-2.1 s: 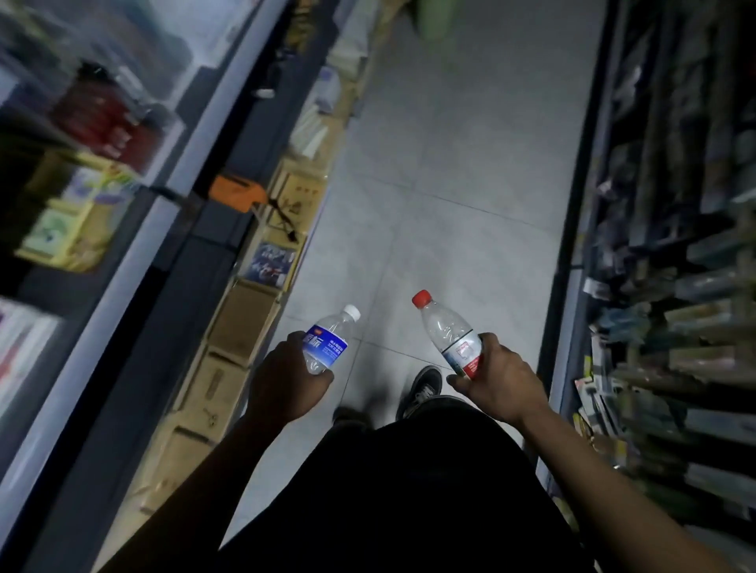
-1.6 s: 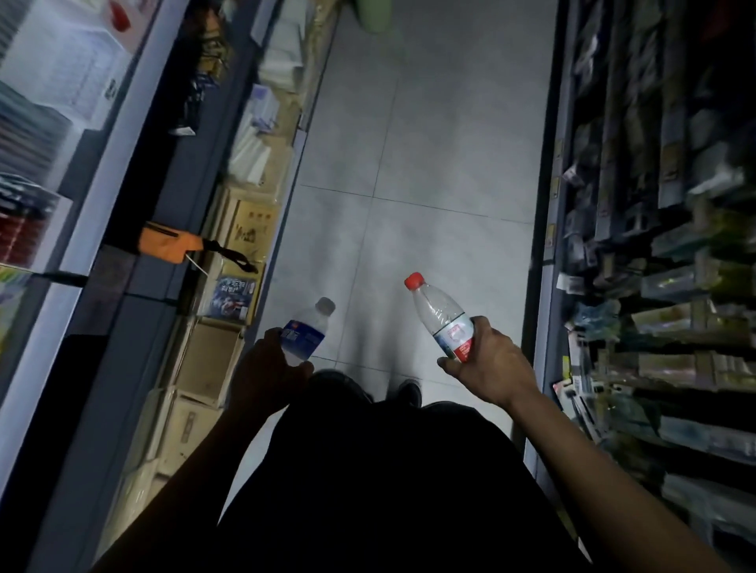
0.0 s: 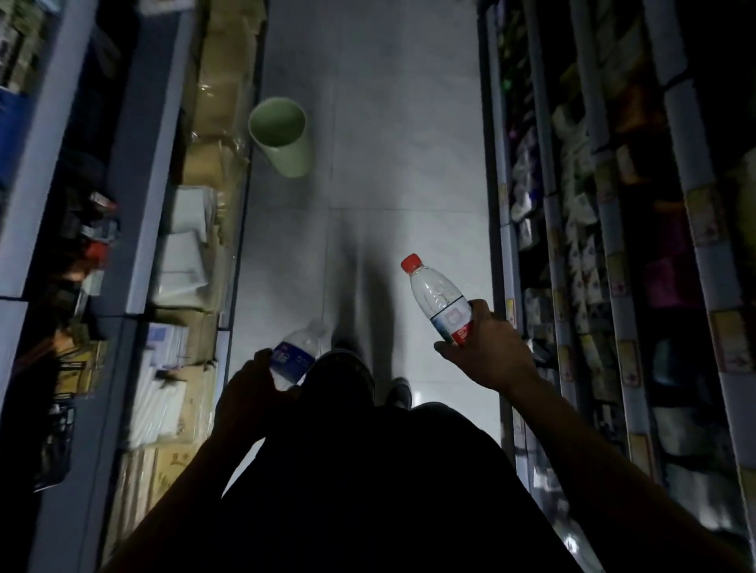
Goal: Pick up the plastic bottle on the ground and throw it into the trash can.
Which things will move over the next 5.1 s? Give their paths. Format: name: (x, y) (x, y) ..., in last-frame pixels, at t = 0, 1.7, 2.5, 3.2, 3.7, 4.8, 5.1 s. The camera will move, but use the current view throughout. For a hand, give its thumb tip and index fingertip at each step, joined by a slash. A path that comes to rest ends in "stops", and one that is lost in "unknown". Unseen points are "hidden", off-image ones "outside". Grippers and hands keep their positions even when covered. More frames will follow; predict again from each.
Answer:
clear bottle with blue label: (292, 362) (267, 27) (268, 85) (262, 112) (262, 112) hidden hidden
clear bottle with red cap and label: (445, 310) outside (298, 69) (275, 112) (275, 112) hidden hidden
left hand: (299, 378)/(276, 349) (286, 20)/(260, 32) (272, 70)/(273, 87) (284, 107)/(284, 122) (272, 27)/(272, 43) (392, 52)/(395, 77) (382, 62)/(386, 87)
right hand: (433, 336)/(463, 307) outside (281, 51)/(299, 62) (314, 85)/(324, 90) (300, 4)/(304, 17) (319, 7)/(314, 21) (298, 21)/(296, 37)

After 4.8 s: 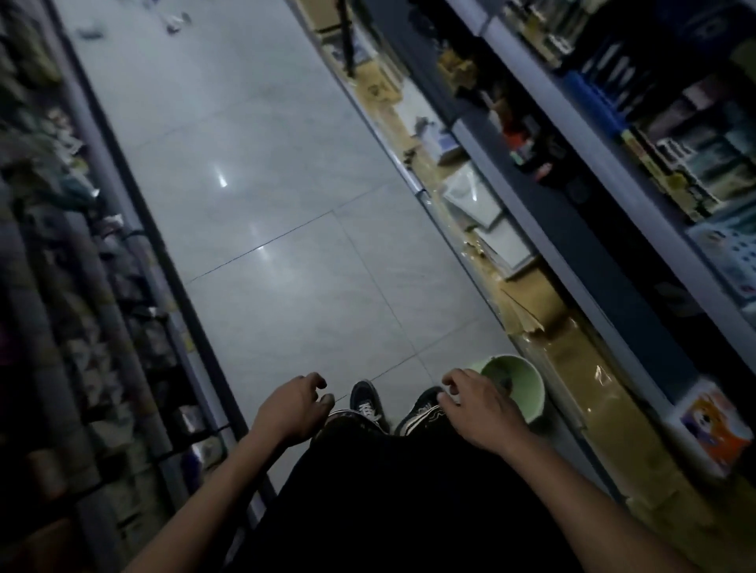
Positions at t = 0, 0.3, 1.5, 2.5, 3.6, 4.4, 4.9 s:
left hand: (330, 391)/(323, 380) (323, 354)/(315, 346) (202, 166)/(204, 175) (135, 9)/(139, 28) outside outside outside
right hand: (440, 390)/(443, 382) (441, 347)/(442, 343) (315, 124)/(322, 128) outside outside outside outside

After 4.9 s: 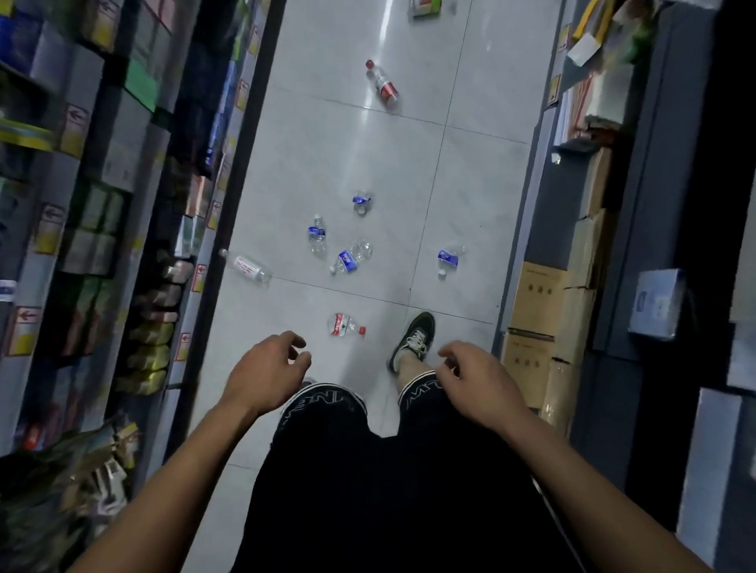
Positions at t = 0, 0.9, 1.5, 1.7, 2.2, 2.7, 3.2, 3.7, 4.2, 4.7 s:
crushed bottle with red label: (345, 325) (345, 325) (390, 290) (398, 288) (375, 310) (329, 343) (205, 488) (252, 572) outside outside
crushed bottle with blue label: (448, 259) (448, 259) (448, 259) (447, 256) (424, 300) (383, 317) (280, 396) (235, 448) (243, 545) outside
left hand: (304, 351)/(304, 344) (363, 319)/(337, 315) (392, 296)/(388, 280) (397, 294)/(393, 277) (381, 314)/(369, 305) (326, 360)/(315, 345) (205, 524)/(185, 500) outside outside outside
right hand: (438, 362)/(438, 358) (409, 308)/(410, 304) (431, 268)/(451, 252) (426, 262)/(444, 249) (417, 312)/(423, 285) (373, 338)/(381, 319) (280, 432)/(271, 395) (244, 477)/(218, 451) (262, 567)/(228, 553) outside

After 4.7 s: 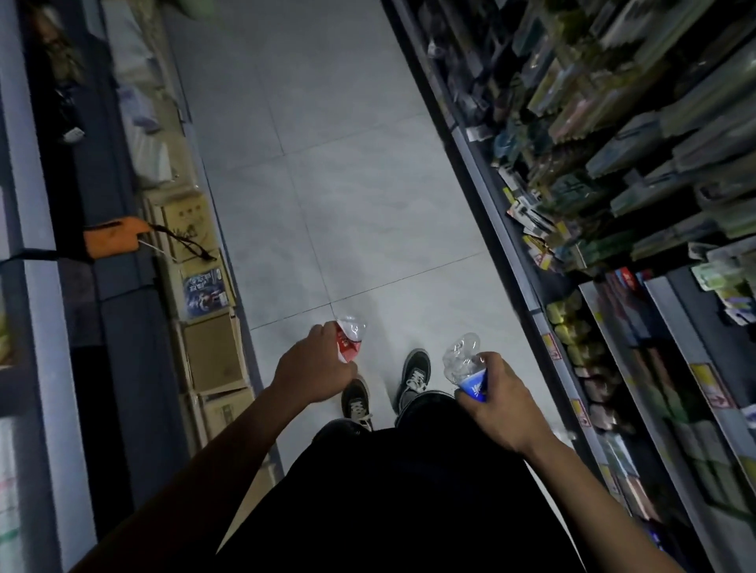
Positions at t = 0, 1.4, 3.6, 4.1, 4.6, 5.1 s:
crushed bottle with red label: (347, 339) (262, 49) outside outside outside outside
crushed bottle with blue label: (470, 375) (389, 37) outside outside outside outside
left hand: (355, 360)/(343, 335) (266, 32)/(258, 32) outside outside outside outside
right hand: (461, 387)/(476, 356) (376, 31)/(390, 22) outside outside outside outside

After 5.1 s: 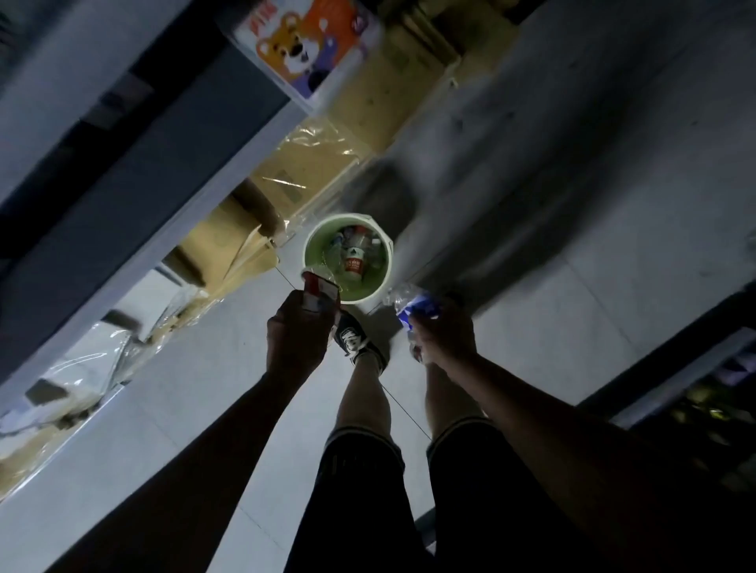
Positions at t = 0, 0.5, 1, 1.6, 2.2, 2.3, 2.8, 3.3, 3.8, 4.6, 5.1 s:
crushed bottle with red label: (319, 292) (330, 253) (347, 243) (347, 243) hidden hidden hidden hidden hidden hidden hidden
crushed bottle with blue label: (416, 310) (368, 263) (372, 258) (372, 258) hidden hidden hidden hidden hidden hidden hidden
left hand: (326, 292)/(315, 296) (349, 273)/(331, 254) (337, 318)/(337, 310) (354, 465)/(337, 441) outside outside outside outside outside outside outside
right hand: (409, 312)/(424, 310) (362, 272)/(378, 283) (388, 353)/(398, 349) (445, 394)/(438, 355) outside/(403, 529) outside/(403, 557) outside outside outside outside outside

